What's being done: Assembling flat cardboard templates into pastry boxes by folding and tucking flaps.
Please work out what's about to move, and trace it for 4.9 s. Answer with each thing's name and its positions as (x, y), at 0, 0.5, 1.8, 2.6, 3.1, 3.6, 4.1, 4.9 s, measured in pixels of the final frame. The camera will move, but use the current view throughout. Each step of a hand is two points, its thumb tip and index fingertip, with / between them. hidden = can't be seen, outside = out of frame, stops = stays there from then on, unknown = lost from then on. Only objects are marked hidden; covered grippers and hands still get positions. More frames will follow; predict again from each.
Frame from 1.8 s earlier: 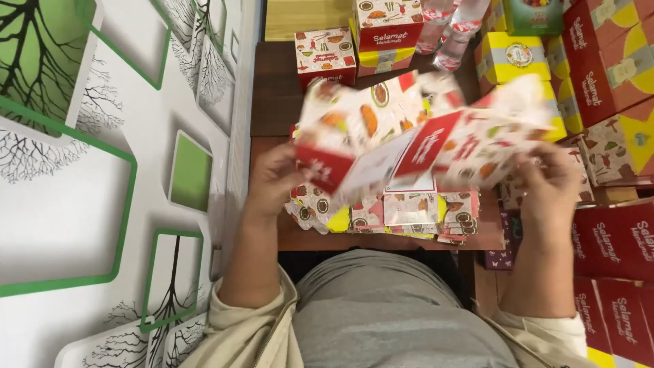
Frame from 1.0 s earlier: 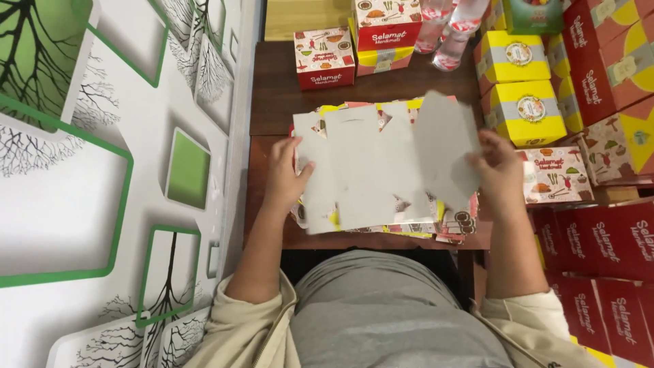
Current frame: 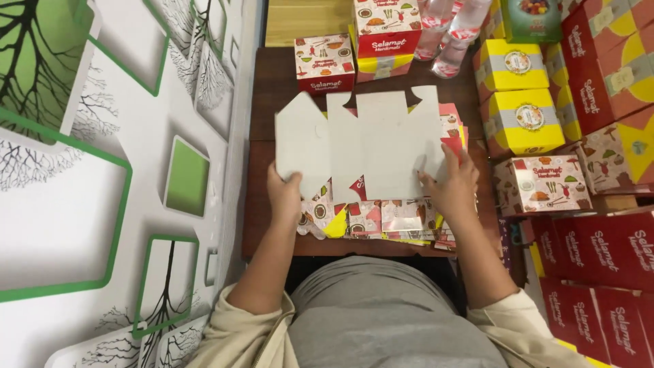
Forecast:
left hand: (306, 175)/(282, 158) (354, 217)/(357, 176) (349, 182)/(356, 170) (357, 175)/(356, 158) (376, 180)/(375, 175) (381, 182)/(374, 172) (381, 183)/(376, 185) (337, 185)/(325, 149)
right hand: (421, 177)/(444, 147) (428, 180)/(441, 150) (437, 175)/(442, 173) (424, 169)/(437, 152) (436, 171)/(439, 169) (431, 179)/(432, 179) (410, 177)/(411, 174) (402, 179)/(399, 172)

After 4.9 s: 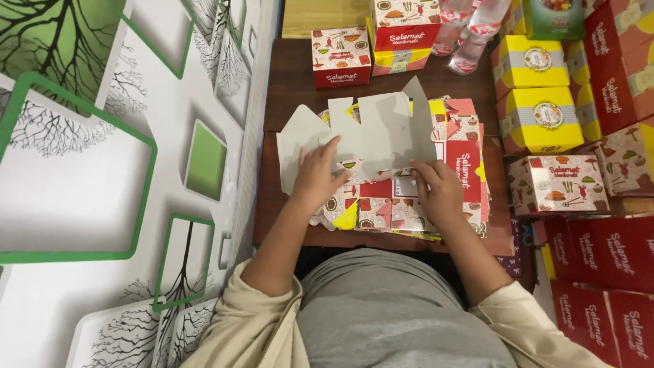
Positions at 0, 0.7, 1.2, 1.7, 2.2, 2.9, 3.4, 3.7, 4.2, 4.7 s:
food-patterned red and white cardboard pastry box: (366, 143) (374, 141) (381, 135) (388, 146) (384, 137) (392, 140) (402, 141) (401, 141) (397, 141) (394, 139)
left hand: (349, 176)/(339, 139) (380, 176)/(384, 176) (349, 168)/(352, 172) (348, 128)/(364, 109) (384, 237)/(394, 186) (360, 205)/(379, 174) (369, 187)/(372, 182) (366, 173)/(369, 170) (370, 176)/(373, 174) (374, 181)/(376, 177)
right hand: (415, 172)/(412, 165) (403, 179)/(402, 174) (463, 169)/(457, 157) (432, 182)/(429, 163) (430, 167)/(412, 153) (418, 173)/(408, 172) (426, 178)/(420, 174) (429, 180)/(423, 175) (409, 173)/(408, 173) (405, 173)/(400, 173)

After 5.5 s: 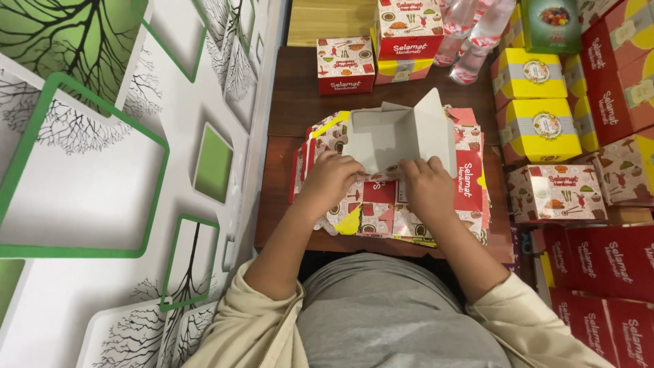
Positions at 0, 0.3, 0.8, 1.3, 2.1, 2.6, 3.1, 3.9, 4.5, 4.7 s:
food-patterned red and white cardboard pastry box: (396, 145) (396, 146) (398, 146) (400, 141) (393, 161) (393, 159) (394, 158) (395, 155) (394, 162) (396, 170)
left hand: (356, 180)/(362, 177) (356, 187)/(357, 187) (379, 179)/(381, 180) (384, 182)/(392, 170) (362, 179)/(357, 152) (360, 172)/(358, 153) (361, 171)/(358, 158) (346, 122)/(324, 118) (345, 143)/(343, 131) (351, 166)/(357, 154)
right hand: (411, 171)/(404, 167) (409, 165)/(407, 164) (398, 173)/(394, 172) (406, 175)/(399, 171) (428, 184)/(424, 164) (426, 171)/(429, 161) (432, 176)/(434, 163) (455, 123)/(470, 113) (450, 138)/(453, 131) (440, 170)/(438, 158)

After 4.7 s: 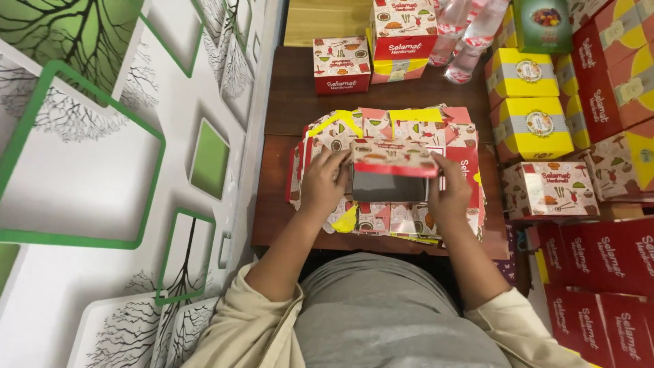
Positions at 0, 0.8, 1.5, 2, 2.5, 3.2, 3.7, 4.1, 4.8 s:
food-patterned red and white cardboard pastry box: (391, 169) (388, 172) (384, 172) (383, 170) (380, 170) stops
left hand: (347, 165)/(352, 153) (352, 185)/(357, 152) (349, 197)/(358, 154) (354, 187)/(359, 150) stops
right hand: (435, 169)/(433, 156) (411, 196)/(415, 161) (392, 213)/(411, 159) (398, 201)/(412, 162) stops

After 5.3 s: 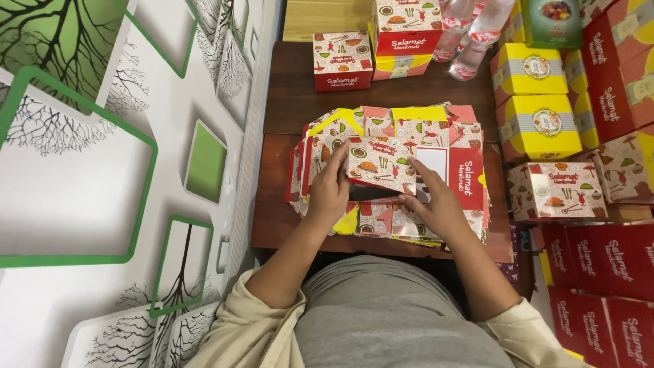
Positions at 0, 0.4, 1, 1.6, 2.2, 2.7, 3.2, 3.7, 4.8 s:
food-patterned red and white cardboard pastry box: (381, 168) (382, 167) (388, 163) (384, 163) (384, 164) (384, 165) (392, 157) (393, 159) (385, 167)
left hand: (342, 175)/(348, 145) (348, 181)/(354, 149) (352, 192)/(361, 152) (345, 177)/(350, 145) (359, 188)/(356, 147) (355, 192)/(354, 148) (369, 192)/(366, 156) (361, 188)/(367, 175) (388, 187)/(349, 138)
right hand: (399, 198)/(412, 159) (399, 198)/(412, 159) (406, 194)/(419, 156) (404, 195)/(417, 157) (404, 195)/(417, 157) (403, 195)/(417, 158) (415, 183)/(423, 163) (417, 185)/(419, 171) (452, 176)/(424, 172)

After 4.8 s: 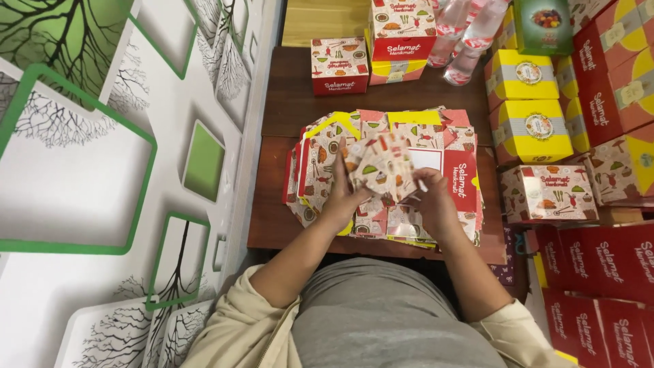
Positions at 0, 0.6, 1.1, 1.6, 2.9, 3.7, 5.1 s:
food-patterned red and white cardboard pastry box: (381, 169) (383, 186) (388, 184) (386, 182) (382, 175) (380, 173) (377, 166)
left hand: (383, 188)/(346, 140) (387, 197)/(342, 154) (395, 204)/(346, 147) (394, 200)/(346, 143) (387, 198)/(343, 139) (386, 198)/(343, 134) (382, 200)/(336, 134)
right hand: (447, 178)/(420, 174) (402, 197)/(401, 169) (409, 189)/(403, 169) (404, 185)/(405, 167) (407, 178)/(409, 160) (400, 197)/(403, 165) (428, 180)/(411, 166)

